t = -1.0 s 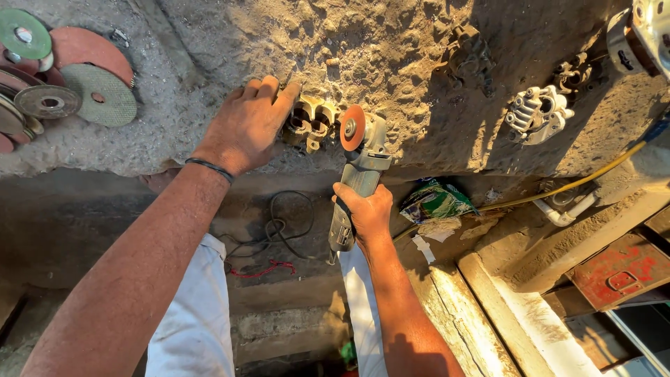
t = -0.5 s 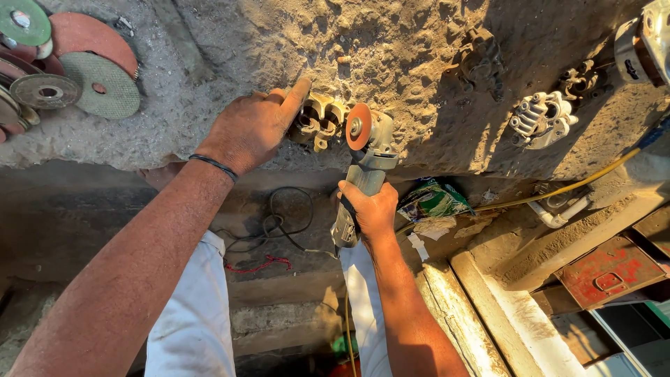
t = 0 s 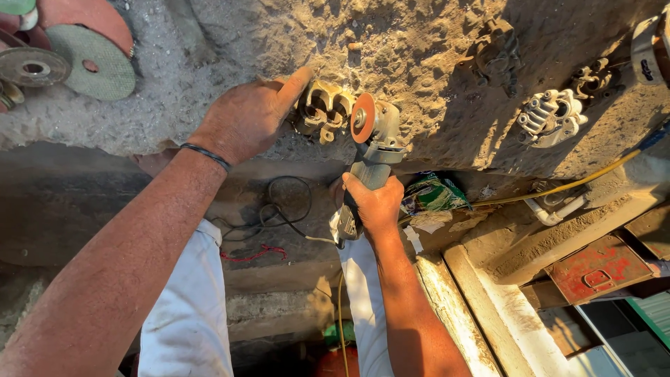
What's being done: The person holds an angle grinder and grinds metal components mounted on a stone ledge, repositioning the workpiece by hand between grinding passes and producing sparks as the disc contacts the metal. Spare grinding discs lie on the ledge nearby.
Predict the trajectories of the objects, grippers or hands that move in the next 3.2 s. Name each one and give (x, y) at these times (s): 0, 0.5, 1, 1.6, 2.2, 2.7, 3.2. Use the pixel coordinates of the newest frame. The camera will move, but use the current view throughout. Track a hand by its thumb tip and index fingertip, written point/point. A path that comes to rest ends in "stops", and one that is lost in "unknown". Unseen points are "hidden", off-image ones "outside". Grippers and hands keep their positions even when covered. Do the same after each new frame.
grey angle grinder with orange disc: (370, 164) (368, 164) (371, 164) (391, 176) (385, 182) (373, 184) (359, 177)
left hand: (271, 107)/(303, 66) (271, 107)/(303, 66) (267, 111)/(303, 73) (281, 111)/(323, 80) (266, 102)/(283, 81) (320, 98)/(301, 87) (302, 99)/(288, 86)
right hand: (347, 176)/(351, 173) (344, 176)/(346, 176) (347, 177)/(349, 176) (368, 181)/(370, 178) (361, 190)/(363, 185) (352, 193)/(354, 189) (337, 189)/(342, 185)

